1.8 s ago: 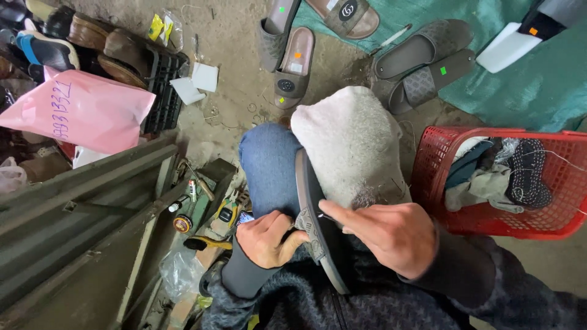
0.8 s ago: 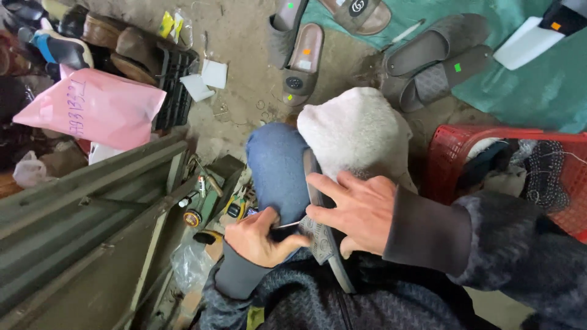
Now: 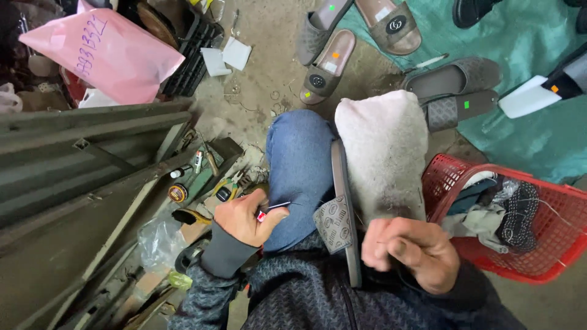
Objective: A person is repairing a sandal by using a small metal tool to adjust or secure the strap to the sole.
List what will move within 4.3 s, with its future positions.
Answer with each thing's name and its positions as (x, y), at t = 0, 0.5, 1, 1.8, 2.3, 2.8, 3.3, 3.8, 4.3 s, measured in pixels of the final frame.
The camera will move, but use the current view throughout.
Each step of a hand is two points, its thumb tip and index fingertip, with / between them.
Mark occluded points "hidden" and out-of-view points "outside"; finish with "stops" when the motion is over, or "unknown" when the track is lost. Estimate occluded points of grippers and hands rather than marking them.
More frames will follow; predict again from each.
gray patterned slide sandal: (343, 216) (341, 227) (340, 235) (396, 209) (396, 196) (396, 195) (403, 193) (408, 196) (405, 198)
metal stitching awl: (270, 209) (280, 210) (286, 205) (360, 207) (389, 216) (375, 219) (398, 212) (409, 209) (406, 205)
left hand: (283, 216)/(258, 217) (298, 219)/(272, 217) (309, 207)/(300, 179) (359, 200)/(365, 202) (379, 215)/(383, 199) (378, 218)/(372, 216) (388, 210)/(383, 199) (394, 206)/(393, 201) (390, 206)/(385, 194)
right hand: (392, 243)/(376, 255) (333, 221)/(329, 189) (321, 196)/(321, 198) (455, 225)/(447, 217) (442, 204)/(438, 195) (450, 206)/(444, 198) (444, 200)/(447, 193) (443, 204)/(442, 198) (437, 206)/(435, 201)

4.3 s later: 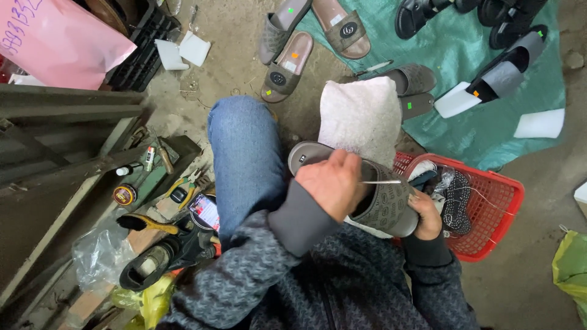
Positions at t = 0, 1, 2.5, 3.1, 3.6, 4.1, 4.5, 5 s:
gray patterned slide sandal: (365, 190) (358, 189) (364, 191) (359, 187) (365, 188) (369, 186) (361, 185) (336, 192)
metal stitching awl: (369, 182) (349, 184) (370, 185) (353, 194) (365, 194) (364, 183) (325, 183) (255, 206)
left hand: (354, 185)/(350, 174) (344, 187)/(336, 180) (357, 183)/(353, 177) (350, 184)/(348, 186) (348, 180)/(350, 179) (357, 175)/(353, 175) (345, 186)/(356, 169) (280, 207)/(291, 193)
right hand: (393, 195)/(390, 191) (395, 197)/(389, 196) (394, 198)/(387, 201) (401, 198)/(393, 203) (405, 196)/(397, 202) (407, 195)/(402, 204) (406, 203)/(393, 206) (361, 249)/(364, 219)

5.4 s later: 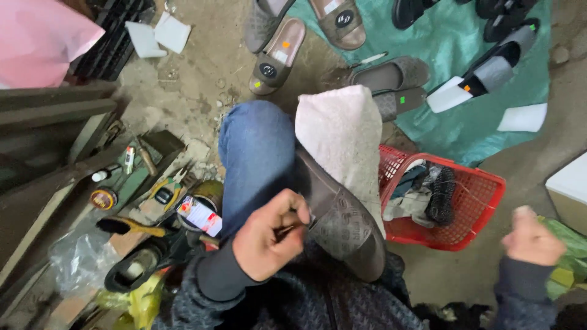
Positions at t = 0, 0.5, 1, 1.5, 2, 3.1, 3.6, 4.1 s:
gray patterned slide sandal: (341, 215) (339, 216) (370, 206) (366, 206) (366, 205) (349, 210) (354, 204) (341, 223)
metal stitching awl: (286, 229) (262, 191) (350, 215) (368, 213) (368, 208) (294, 208) (318, 203) (292, 211)
thin dark thread: (376, 220) (366, 209) stops
left hand: (301, 229)/(303, 224) (252, 216)/(258, 191) (329, 238)/(343, 215) (373, 228)/(386, 203) (372, 227)/(385, 199) (295, 222)/(303, 203) (322, 212)/(324, 199) (291, 217)/(295, 209)
right hand: (524, 208)/(504, 235) (354, 258)/(359, 230) (427, 202)/(414, 184) (417, 199)/(398, 187) (416, 197)/(399, 187) (351, 248)/(356, 209) (346, 237)/(357, 210) (349, 291)/(342, 233)

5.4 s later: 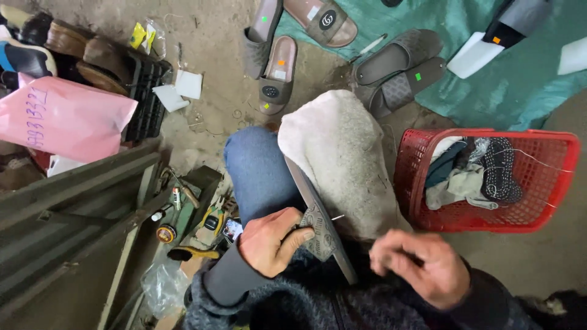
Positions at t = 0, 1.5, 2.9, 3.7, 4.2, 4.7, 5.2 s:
gray patterned slide sandal: (320, 223) (326, 218) (275, 239) (275, 239) (317, 212) (336, 199) (330, 204)
metal stitching awl: (301, 227) (290, 229) (225, 235) (235, 225) (277, 214) (238, 215) (292, 205)
thin dark thread: hidden hidden (254, 220) (273, 197) (255, 201) (236, 205) (303, 193)
left hand: (308, 233)/(290, 235) (314, 233)/(288, 221) (251, 241)/(225, 226) (257, 212)/(257, 208) (261, 203)/(269, 197) (257, 209)/(251, 206) (284, 210)/(297, 193)
right hand: (384, 256)/(375, 265) (362, 228)/(316, 214) (259, 210)/(266, 208) (297, 255)/(297, 198) (352, 247)/(359, 204) (374, 228)/(386, 195) (373, 222)/(369, 193)

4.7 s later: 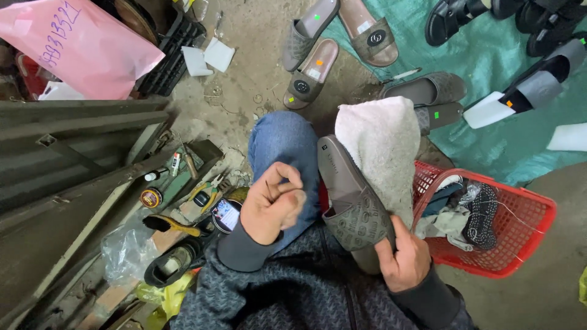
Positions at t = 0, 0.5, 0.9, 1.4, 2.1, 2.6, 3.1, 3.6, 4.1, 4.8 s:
gray patterned slide sandal: (354, 205) (357, 208) (356, 208) (359, 211) (360, 209) (349, 218) (349, 218) (349, 218) (349, 218) (353, 219)
metal stitching awl: (279, 194) (324, 200) (335, 209) (331, 199) (328, 197) (285, 214) (279, 210) (270, 218) (271, 221) (276, 205)
thin dark thread: (273, 185) (334, 191) hidden hidden hidden (374, 240) (394, 221) (383, 203) hidden hidden
left hand: (299, 193)/(295, 189) (315, 202)/(332, 190) (342, 202)/(346, 184) (335, 200)/(334, 195) (332, 204)/(323, 204) (293, 215)/(287, 219) (286, 209)/(301, 196) (275, 216)/(291, 210) (273, 221)/(294, 213) (271, 218)/(276, 206)
right hand: (380, 242)/(395, 214) (391, 235)/(386, 207) (395, 240)/(384, 212) (391, 246)/(389, 211) (389, 246)/(391, 213) (386, 252)/(379, 254) (465, 220)/(493, 240) (439, 210)/(448, 192) (434, 244)/(420, 264) (362, 267)/(381, 265)

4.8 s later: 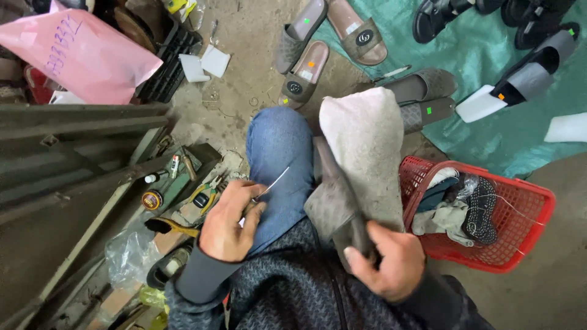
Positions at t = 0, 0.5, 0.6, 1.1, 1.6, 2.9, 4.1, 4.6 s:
gray patterned slide sandal: (338, 204) (349, 210) (349, 211) (369, 195) (391, 182) (395, 179) (340, 199) (348, 198)
metal stitching awl: (262, 192) (301, 241) (315, 236) (352, 221) (367, 163) hidden (315, 192) (335, 193)
left hand: (258, 205)/(263, 193) (314, 263)/(328, 236) (319, 251)/(336, 228) (336, 238)/(355, 219) (350, 171)/(358, 169) (366, 163)/(369, 164) (310, 198)/(319, 187) (337, 200)/(333, 196)
right hand: (348, 251)/(368, 249) (380, 223)/(390, 240) (383, 224)/(378, 237) (418, 207)/(391, 203) (453, 157)/(448, 175) (430, 179)/(415, 169) (357, 223)/(360, 202) (365, 220)/(368, 201)

